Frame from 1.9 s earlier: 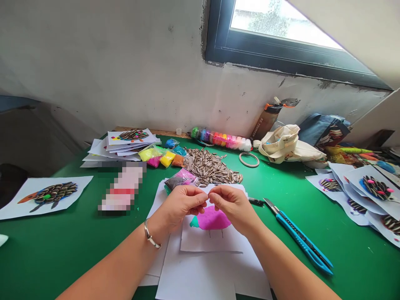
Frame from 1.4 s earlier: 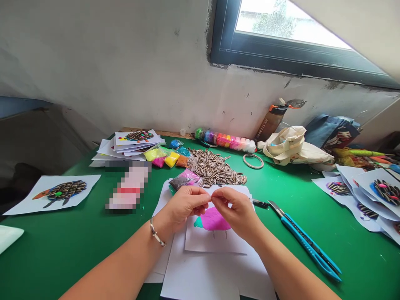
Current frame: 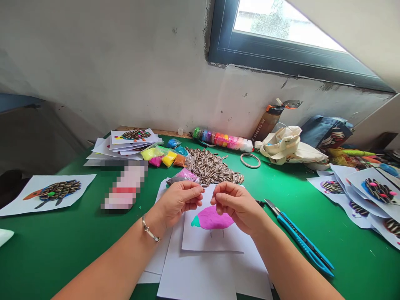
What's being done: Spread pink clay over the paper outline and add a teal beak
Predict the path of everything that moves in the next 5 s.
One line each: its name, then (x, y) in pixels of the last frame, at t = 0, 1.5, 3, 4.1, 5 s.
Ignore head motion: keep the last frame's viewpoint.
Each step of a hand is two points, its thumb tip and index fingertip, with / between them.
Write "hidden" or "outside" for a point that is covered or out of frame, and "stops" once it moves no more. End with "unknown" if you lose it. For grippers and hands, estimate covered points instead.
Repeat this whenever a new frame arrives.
right hand: (215, 195)/(216, 194) (209, 201)/(218, 207) (206, 211)/(208, 219) (201, 219)/(192, 223) (205, 225)/(193, 225)

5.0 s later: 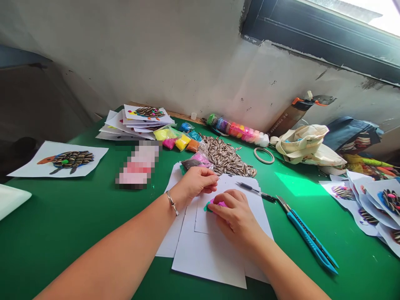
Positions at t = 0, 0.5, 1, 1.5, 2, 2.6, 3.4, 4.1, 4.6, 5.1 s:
small plastic bag of dark gray clay: (189, 164) (189, 164) (189, 164) (189, 164) (189, 164) (189, 164) (196, 163) (212, 182) (212, 183) (209, 185)
left hand: (225, 178)/(219, 183) (227, 178)/(218, 182) (233, 184)/(225, 189) (240, 190)/(231, 200) (241, 190)/(232, 200) (226, 176)/(221, 178) (201, 153)/(198, 155) (224, 165)/(218, 171) stops
right hand: (218, 210)/(206, 210) (220, 210)/(207, 211) (235, 191)/(228, 187) (236, 191)/(231, 193) (233, 191)/(230, 193) (236, 189)/(231, 188) (208, 157)/(206, 163) (228, 176)/(223, 177) (226, 182)/(224, 189) (224, 186)/(227, 193)

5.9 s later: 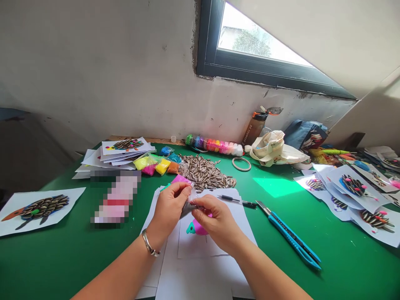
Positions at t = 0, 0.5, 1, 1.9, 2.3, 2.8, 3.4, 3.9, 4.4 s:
small plastic bag of dark gray clay: (189, 208) (191, 211) (189, 209) (193, 212) (193, 213) (193, 211) (194, 212) (179, 200) (158, 205)
small strip of dark gray clay: hidden hidden hidden hidden hidden hidden hidden (208, 196) (199, 195)
left hand: (192, 186)/(192, 190) (193, 189)/(194, 189) (192, 189)/(194, 189) (195, 191)/(197, 193) (196, 191)/(197, 194) (196, 192)/(198, 195) (196, 196)/(200, 198) (181, 184)/(183, 184) (201, 190)/(202, 195)
right hand: (193, 212)/(187, 207) (196, 219)/(197, 216) (193, 213)/(195, 212) (204, 199)/(199, 210) (199, 222)/(197, 220) (197, 214)/(203, 211) (201, 216)/(211, 222) (213, 190)/(209, 195) (208, 208)/(197, 195)

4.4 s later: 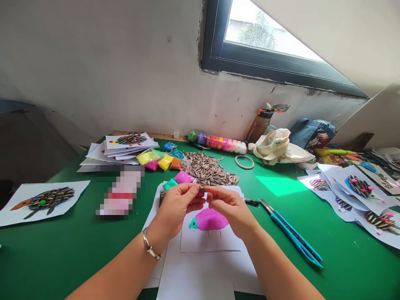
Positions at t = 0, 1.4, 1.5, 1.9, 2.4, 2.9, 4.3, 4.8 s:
small strip of dark gray clay: (202, 191) (203, 190) (203, 189) (204, 190) (204, 194) (212, 191) (205, 194) (206, 194)
left hand: (204, 185)/(205, 191) (205, 188)/(202, 195) (205, 189)/(203, 192) (206, 189)/(204, 193) (208, 186)/(205, 208) (206, 185)/(208, 198) (210, 194)/(211, 198) (209, 192)/(207, 201)
right hand: (211, 204)/(200, 190) (211, 200)/(197, 192) (212, 197)/(202, 191) (212, 196)/(202, 192) (204, 200)/(198, 200) (215, 189)/(211, 192) (206, 198)/(201, 195) (208, 197)/(203, 199)

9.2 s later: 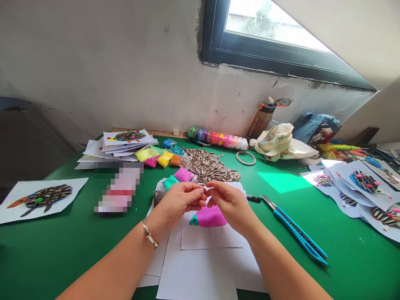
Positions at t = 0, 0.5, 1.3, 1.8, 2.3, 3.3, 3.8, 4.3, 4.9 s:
small strip of dark gray clay: (207, 190) (209, 192) (208, 188) (211, 184) (225, 216) (220, 225) stops
left hand: (209, 190)/(206, 194) (210, 191)/(202, 196) (209, 189)/(205, 195) (208, 187)/(203, 195) (208, 189)/(202, 198) (210, 195)/(203, 202) stops
right hand: (211, 191)/(205, 189) (209, 191)/(210, 194) (211, 188)/(207, 188) (214, 189)/(210, 187) (229, 220)/(223, 220) (228, 226)/(219, 229) stops

